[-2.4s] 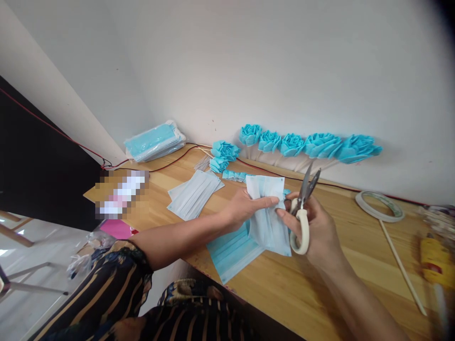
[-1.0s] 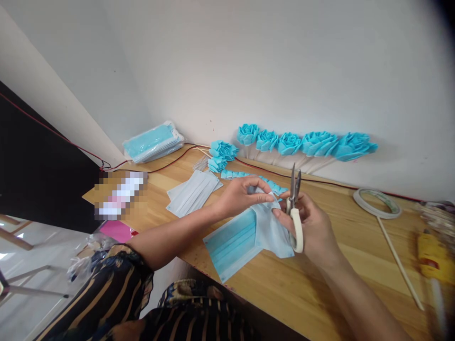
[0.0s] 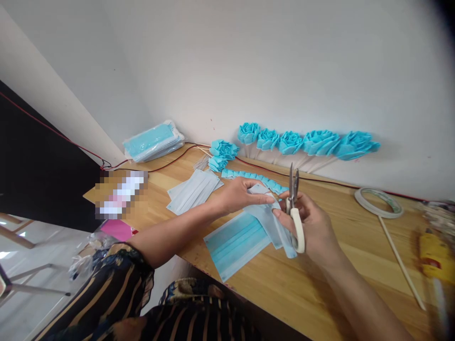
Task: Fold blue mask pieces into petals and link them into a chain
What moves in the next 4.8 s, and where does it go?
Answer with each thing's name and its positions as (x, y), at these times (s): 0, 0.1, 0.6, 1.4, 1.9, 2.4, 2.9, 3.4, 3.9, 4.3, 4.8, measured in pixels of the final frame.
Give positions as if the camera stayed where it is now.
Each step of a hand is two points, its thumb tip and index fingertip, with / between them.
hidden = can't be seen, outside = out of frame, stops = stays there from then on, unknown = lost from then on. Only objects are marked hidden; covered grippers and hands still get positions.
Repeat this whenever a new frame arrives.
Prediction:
white-handled scissors: (296, 210) (296, 210) (293, 212) (296, 209) (299, 207) (298, 208) (309, 203) stops
light blue face mask: (274, 220) (274, 220) (276, 225) (276, 218) (274, 215) (273, 213) (276, 209) stops
thin white nose wire: (266, 188) (266, 188) hidden hidden (264, 185) (267, 186) (204, 127) (204, 157) hidden hidden hidden
left hand: (279, 201)/(271, 200) (279, 202)/(270, 201) (278, 210)/(270, 209) (280, 207)/(272, 203) (274, 188)/(262, 188) (272, 188)/(266, 193) (203, 109)/(203, 119) (204, 155)/(203, 156) (203, 146)/(199, 151) (185, 169)/(184, 169) (193, 158)/(192, 160)
right hand: (272, 211)/(280, 200) (271, 213)/(280, 200) (269, 214)/(278, 203) (271, 213)/(280, 201) (272, 210)/(283, 198) (271, 212)/(281, 198) (280, 204)/(290, 195) stops

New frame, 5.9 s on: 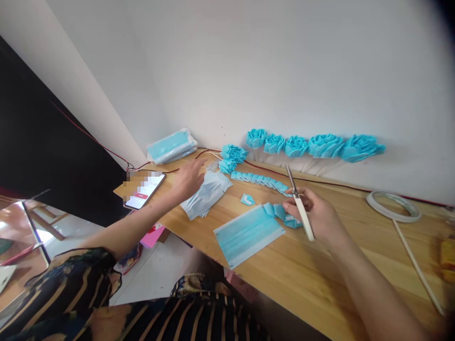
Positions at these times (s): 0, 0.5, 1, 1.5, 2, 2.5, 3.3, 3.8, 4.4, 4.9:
white-handled scissors: (299, 204) (288, 210) (302, 203) (323, 194) (325, 195) (327, 197) (329, 193) (314, 209) (327, 195) (295, 203)
light blue face mask: (249, 235) (255, 225) (264, 195) (287, 188) (290, 197) (277, 196) (280, 201) (275, 236) (272, 186) (257, 188)
left hand: (205, 176)/(209, 164) (251, 223)/(243, 219) (253, 196)/(249, 195) (271, 185)/(269, 173) (268, 186)/(269, 175) (275, 199)/(280, 179) (272, 188)/(277, 187) (281, 225)/(277, 230) (266, 179)/(276, 176) (267, 181)/(262, 182)
right hand: (280, 204)/(286, 194) (278, 209)/(281, 204) unknown

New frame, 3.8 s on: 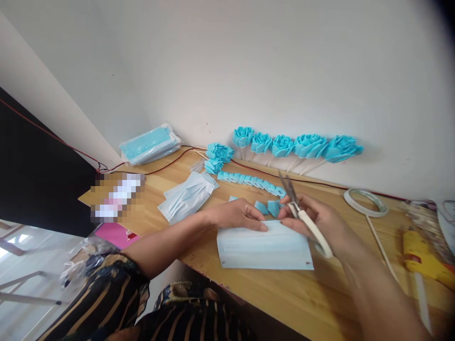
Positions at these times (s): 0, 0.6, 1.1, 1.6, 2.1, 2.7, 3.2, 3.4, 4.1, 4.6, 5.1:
white-handled scissors: (302, 214) (314, 198) (283, 208) (287, 214) (287, 217) (289, 218) (289, 221) (287, 215) (281, 211) (286, 210) (293, 206)
light blue face mask: (264, 245) (261, 190) (245, 194) (242, 198) (246, 202) (246, 202) (244, 200) (239, 189) (252, 208) (255, 215) (258, 215)
left hand: (270, 232)/(266, 236) (255, 184)/(265, 179) (255, 185)/(250, 184) (260, 190)/(253, 190) (262, 199)/(256, 196) (262, 201)/(257, 197) (261, 197)/(255, 194) (252, 180)/(247, 180) (261, 192)/(257, 189) (265, 198)/(261, 197) (262, 194)/(260, 194)
right hand: (282, 221)/(284, 204) (292, 192)/(302, 187) (265, 207)/(268, 199) (270, 219)/(266, 206) (270, 224)/(263, 206) (270, 224)/(267, 212) (273, 227)/(263, 204) (267, 221)/(266, 206) (258, 212)/(269, 202) (263, 211)/(272, 201) (268, 207)/(276, 196)

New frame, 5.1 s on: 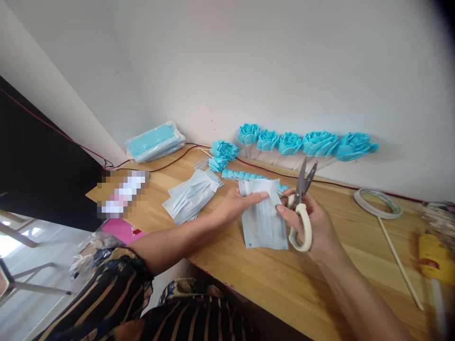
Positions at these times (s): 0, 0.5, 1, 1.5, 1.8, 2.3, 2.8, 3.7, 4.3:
white-handled scissors: (301, 207) (294, 211) (290, 214) (294, 211) (297, 208) (295, 211) (295, 208) (296, 208) (299, 205)
light blue face mask: (264, 215) (271, 226) (273, 242) (268, 229) (271, 233) (270, 237) (270, 240) (267, 227) (267, 219)
thin white nose wire: hidden hidden hidden (270, 196) hidden hidden hidden (266, 188) (204, 147)
left hand: (268, 193)/(266, 193) (274, 203)/(274, 196) (275, 211)/(268, 211) (268, 193)/(263, 196) (272, 203)/(270, 203) (274, 210)/(267, 208) (275, 205)/(269, 210) (264, 188)/(263, 194) (199, 144)/(200, 147)
right hand: (275, 207)/(283, 195) (272, 212)/(279, 200) (271, 212)/(275, 202) (272, 210)/(278, 200) (271, 210)/(280, 197) (270, 212)/(278, 202) (269, 211)/(279, 199) stops

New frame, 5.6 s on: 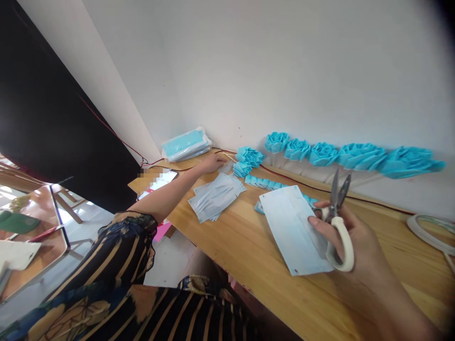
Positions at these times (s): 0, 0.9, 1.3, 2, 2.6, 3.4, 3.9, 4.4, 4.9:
white-handled scissors: (337, 220) (347, 219) (344, 219) (347, 219) (348, 220) (382, 223) (400, 212) (407, 244) (415, 279)
light blue face mask: (296, 230) (303, 226) (302, 227) (304, 226) (305, 226) (314, 222) (227, 186) (228, 212) (235, 270)
right hand: (305, 216)/(315, 208) (311, 216)/(320, 207) (310, 215)/(319, 206) (312, 216)/(320, 207) (314, 216)/(322, 207) (333, 214)/(341, 205) (357, 204)/(368, 190) unknown

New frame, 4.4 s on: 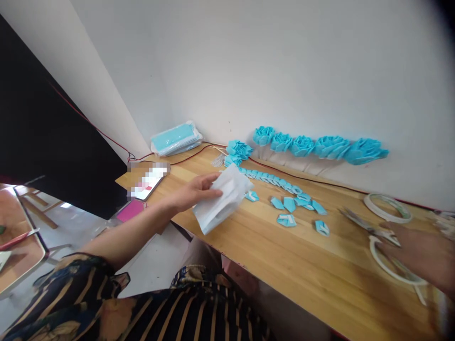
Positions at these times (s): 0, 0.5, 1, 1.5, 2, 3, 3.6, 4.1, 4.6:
white-handled scissors: (364, 213) (368, 236) stops
light blue face mask: (219, 196) (219, 196) (219, 198) (236, 191) (249, 196) hidden hidden hidden hidden
light blue face mask: (223, 199) (232, 247) (218, 270) (231, 216) (244, 207) (259, 248) (234, 206) (240, 196) (232, 214)
stack of pale blue masks: (221, 186) (221, 186) (221, 186) (221, 186) (221, 186) (221, 186) (230, 190) (239, 194) (232, 211)
left hand: (223, 193)/(231, 180) (224, 234)/(237, 234) (219, 189)/(217, 190) (235, 200)/(231, 203) (253, 210)/(255, 186) (217, 180)/(209, 180) (227, 194)/(218, 192) (223, 195)/(235, 171) (210, 211)/(214, 178)

